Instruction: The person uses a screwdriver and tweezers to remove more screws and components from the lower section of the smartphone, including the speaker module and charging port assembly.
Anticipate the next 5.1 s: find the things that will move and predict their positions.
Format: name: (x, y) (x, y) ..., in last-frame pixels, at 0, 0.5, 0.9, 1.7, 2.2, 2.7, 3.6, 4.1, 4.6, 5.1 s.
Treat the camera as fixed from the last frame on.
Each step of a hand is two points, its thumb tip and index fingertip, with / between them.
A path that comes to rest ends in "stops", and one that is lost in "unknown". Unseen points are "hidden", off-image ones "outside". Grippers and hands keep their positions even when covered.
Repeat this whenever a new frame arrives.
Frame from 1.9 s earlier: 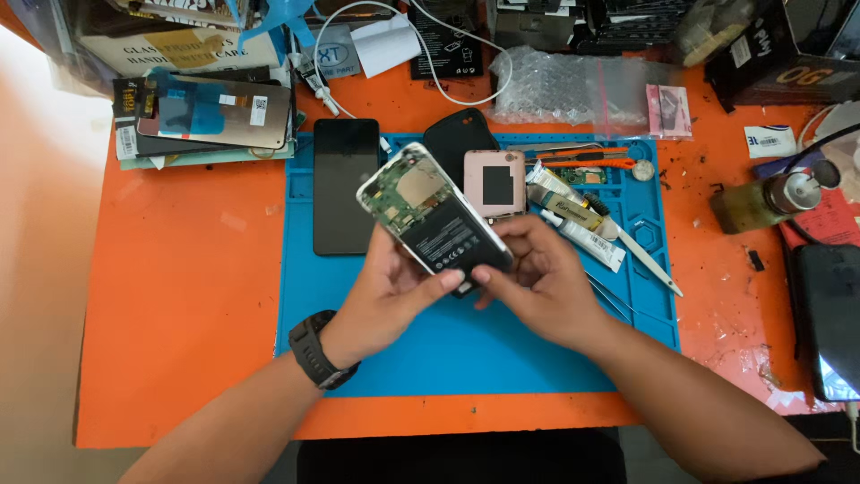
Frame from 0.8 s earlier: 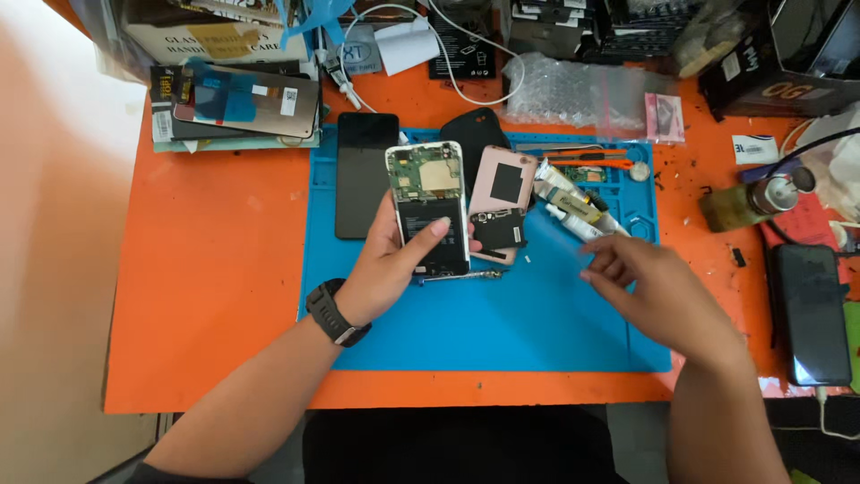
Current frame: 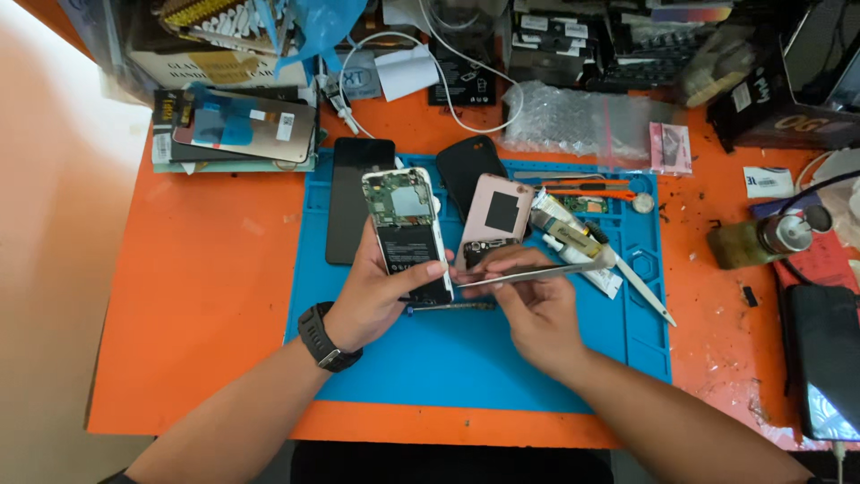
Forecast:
metal tweezers: (532, 274) (526, 287) (521, 286) (514, 267) (502, 267) (521, 281) (519, 283) (508, 269) (500, 267) (500, 268)
right hand: (490, 276)/(490, 270) (481, 288)/(484, 283) (477, 291)/(480, 286) (482, 283)/(481, 276) (481, 283)/(477, 278) (485, 292)/(484, 285) (483, 292)/(488, 290) (483, 288)/(483, 281) stops

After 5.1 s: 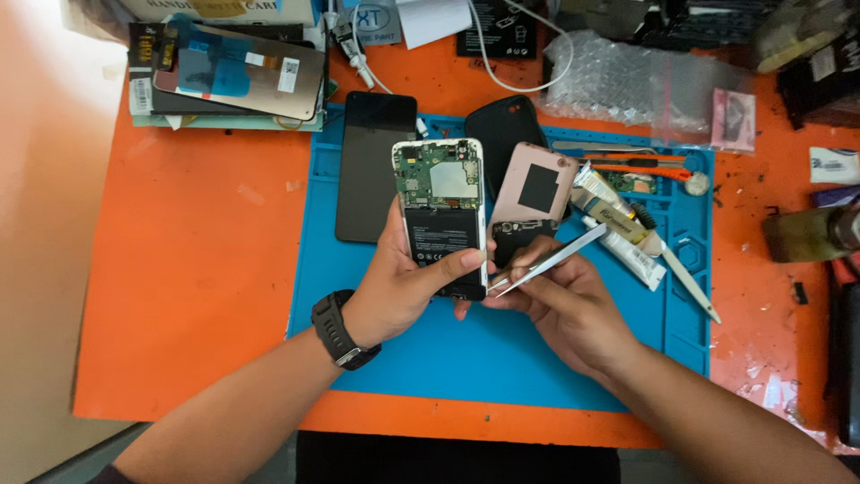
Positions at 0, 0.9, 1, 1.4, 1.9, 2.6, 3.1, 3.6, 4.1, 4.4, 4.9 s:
opened smartphone with exposed battery: (441, 219) (439, 213) (439, 212) (435, 209) (372, 181) (404, 196) (452, 232) stops
metal tweezers: (551, 261) (566, 253) (565, 253) (597, 248) (456, 348) (472, 348) stops
silver screwdriver with blue cap: hidden (492, 291) (492, 291) (492, 291) (492, 291) (524, 306) (535, 333) (512, 363) (518, 339) (507, 342) (508, 353)
left hand: (472, 255)/(454, 199) (447, 236)/(435, 174) (448, 236)/(438, 177) (446, 237)/(439, 188) (385, 202)/(367, 147) (373, 200)/(415, 157) (411, 230)/(459, 202) (416, 227)/(468, 206) stops
right hand: (520, 273)/(518, 266) (530, 265)/(525, 257) (530, 268)/(525, 257) (556, 263)/(551, 258) (456, 353)/(461, 336) (522, 305)/(516, 285) (517, 329)/(601, 336) (486, 364)/(521, 380) (476, 364)/(533, 342) (479, 343)/(508, 352) (482, 358)/(513, 367)

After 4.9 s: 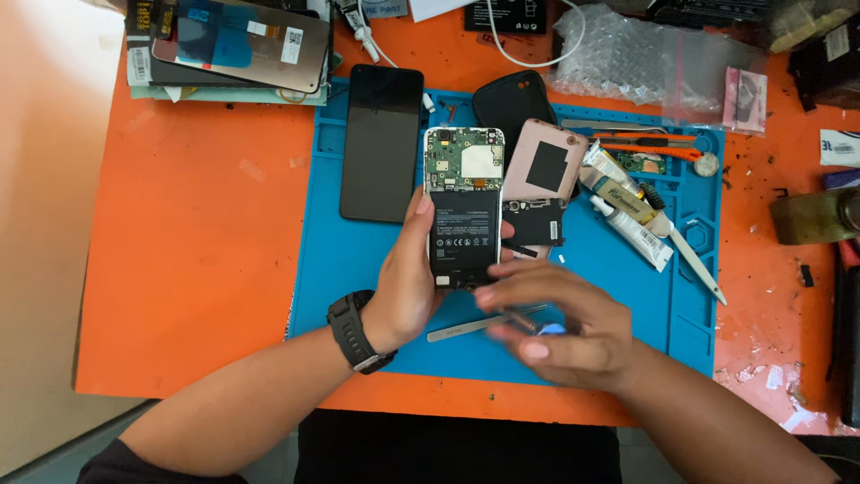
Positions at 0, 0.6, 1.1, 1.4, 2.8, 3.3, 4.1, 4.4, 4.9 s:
opened smartphone with exposed battery: (464, 208) (474, 213) (474, 214) (474, 214) (465, 210) (470, 215) (359, 143) (411, 159) (448, 194)
silver screwdriver with blue cap: (524, 319) (528, 309) (531, 302) (531, 303) (562, 245) (525, 241) (461, 280) (515, 272) (515, 272)
left hand: (426, 198)/(477, 186) (437, 203)/(488, 190) (435, 204)/(488, 193) (437, 203)/(491, 198) (434, 201)/(490, 188) (438, 204)/(480, 188) (313, 164)/(389, 120) (399, 192)/(400, 129) (487, 250)/(420, 150)
right hand: (490, 333)/(525, 337) (516, 331)/(537, 332) (529, 316)/(544, 322) (518, 326)/(548, 324) (543, 259)/(640, 199) (513, 264)/(563, 185) (481, 301)/(462, 277) (479, 301)/(489, 245) (511, 289)/(509, 251)

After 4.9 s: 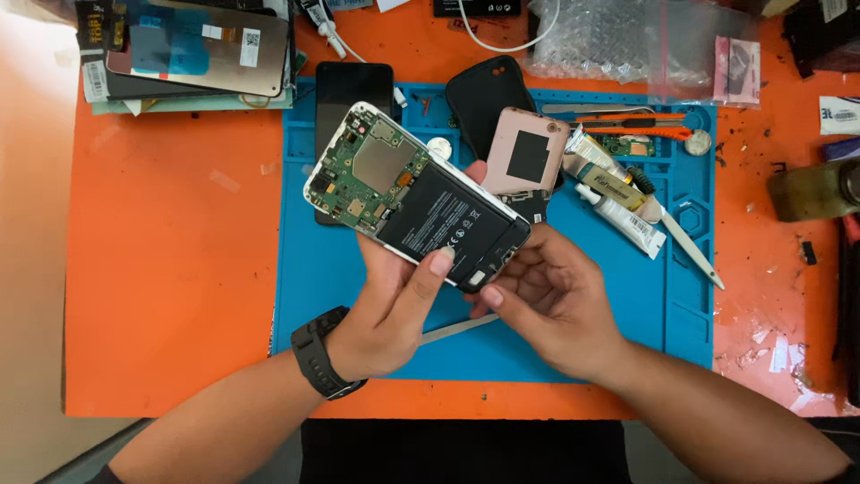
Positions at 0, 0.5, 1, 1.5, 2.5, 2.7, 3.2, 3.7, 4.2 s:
opened smartphone with exposed battery: (417, 198) (444, 232) (459, 222) (478, 238) (431, 286) (414, 280) (441, 284) (457, 301) (460, 307)
metal tweezers: (470, 323) (470, 323) (470, 323) (470, 323) (499, 327) (537, 274) (695, 233) (629, 295) (628, 307)
left hand: (459, 255)/(382, 153) (478, 288)/(433, 193) (475, 283)/(426, 184) (439, 280)/(470, 235) (447, 273)/(432, 253) (427, 272)/(406, 236) (457, 274)/(446, 243) (473, 299)/(473, 265) (480, 305)/(486, 262)
right hand: (491, 292)/(487, 251) (500, 293)/(494, 261) (522, 277)/(511, 237) (575, 235)/(562, 199) (518, 339)/(514, 326) (567, 291)/(566, 272) (634, 264)/(611, 244) (570, 279)/(574, 267) (562, 283)/(568, 275)

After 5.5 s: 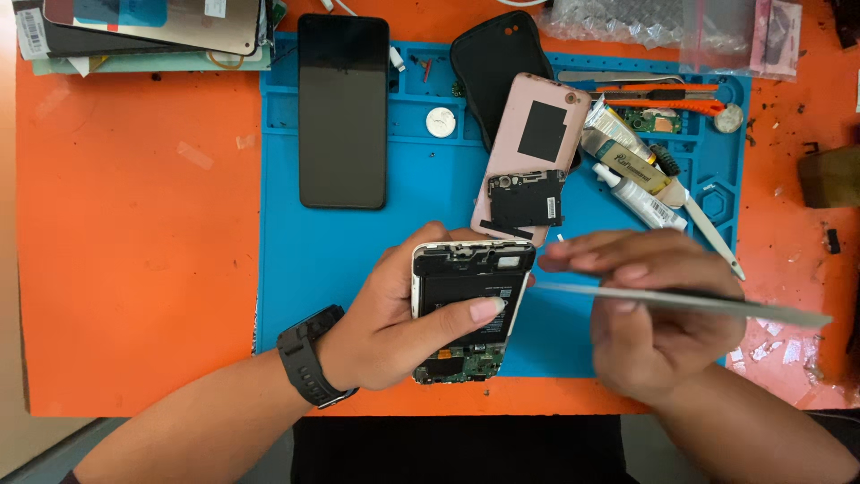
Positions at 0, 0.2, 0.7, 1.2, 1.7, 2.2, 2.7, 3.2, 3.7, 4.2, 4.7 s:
opened smartphone with exposed battery: (466, 308) (468, 303) (475, 283) (479, 288) (484, 294) (481, 292) (480, 290) (483, 285) (481, 291) (482, 298) (490, 302)
metal tweezers: (679, 300) (716, 241) (700, 230) (715, 265) (724, 278) (737, 290) (741, 288) (734, 284) (681, 220) (660, 216) (728, 239)
left hand: (490, 309)/(493, 259) (490, 306)/(478, 270) (490, 283)/(488, 228) (494, 304)/(491, 251) (495, 307)/(494, 255) (493, 311)/(491, 257) (491, 307)/(489, 254) (492, 294)/(484, 216) (492, 289)/(486, 238) (494, 299)/(494, 245) (496, 317)/(500, 244)
right hand: (621, 281)/(626, 273) (659, 231)/(677, 224) (637, 232)/(691, 202) (641, 261)/(704, 241) (658, 267)/(711, 255) (663, 275)/(724, 270) (646, 276)/(702, 265) (647, 264)/(703, 257) (622, 233)/(652, 212) (613, 236)/(628, 216) (656, 248)/(688, 227)

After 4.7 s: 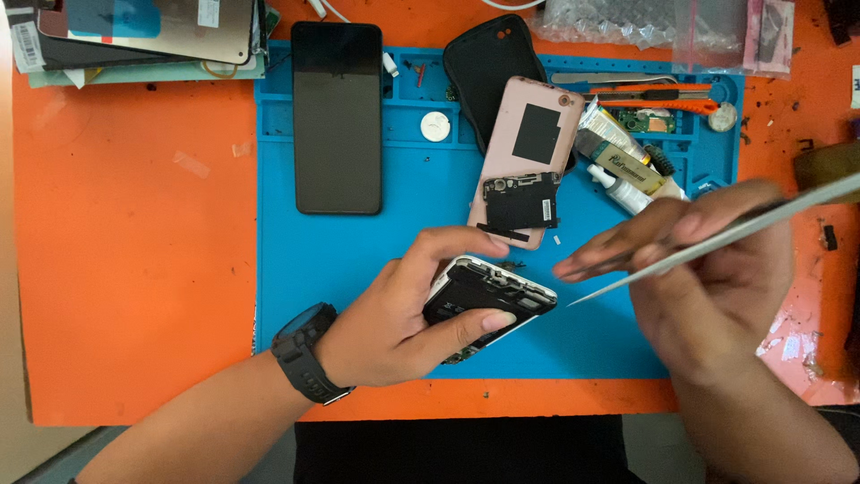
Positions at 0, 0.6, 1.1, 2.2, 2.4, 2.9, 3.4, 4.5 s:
opened smartphone with exposed battery: (484, 307) (480, 303) (480, 299) (484, 306) (475, 301) (482, 315) (483, 328) (499, 343)
metal tweezers: (715, 242) (709, 267) (666, 232) (630, 218) (671, 224) (658, 243) (645, 248) (691, 347)
left hand: (489, 321)/(493, 248) (487, 318)/(496, 260) (491, 307)/(498, 253) (495, 317)/(504, 261) (491, 307)/(496, 248) (503, 322)/(504, 262) (514, 335)/(520, 263) (514, 369)/(523, 322)
right hand: (647, 250)/(677, 229) (638, 270)/(666, 253) (611, 248)/(630, 231) (599, 238)/(606, 222) (620, 244)/(629, 222) (599, 258)/(612, 237) (588, 258)/(597, 248) (599, 338)/(627, 334)

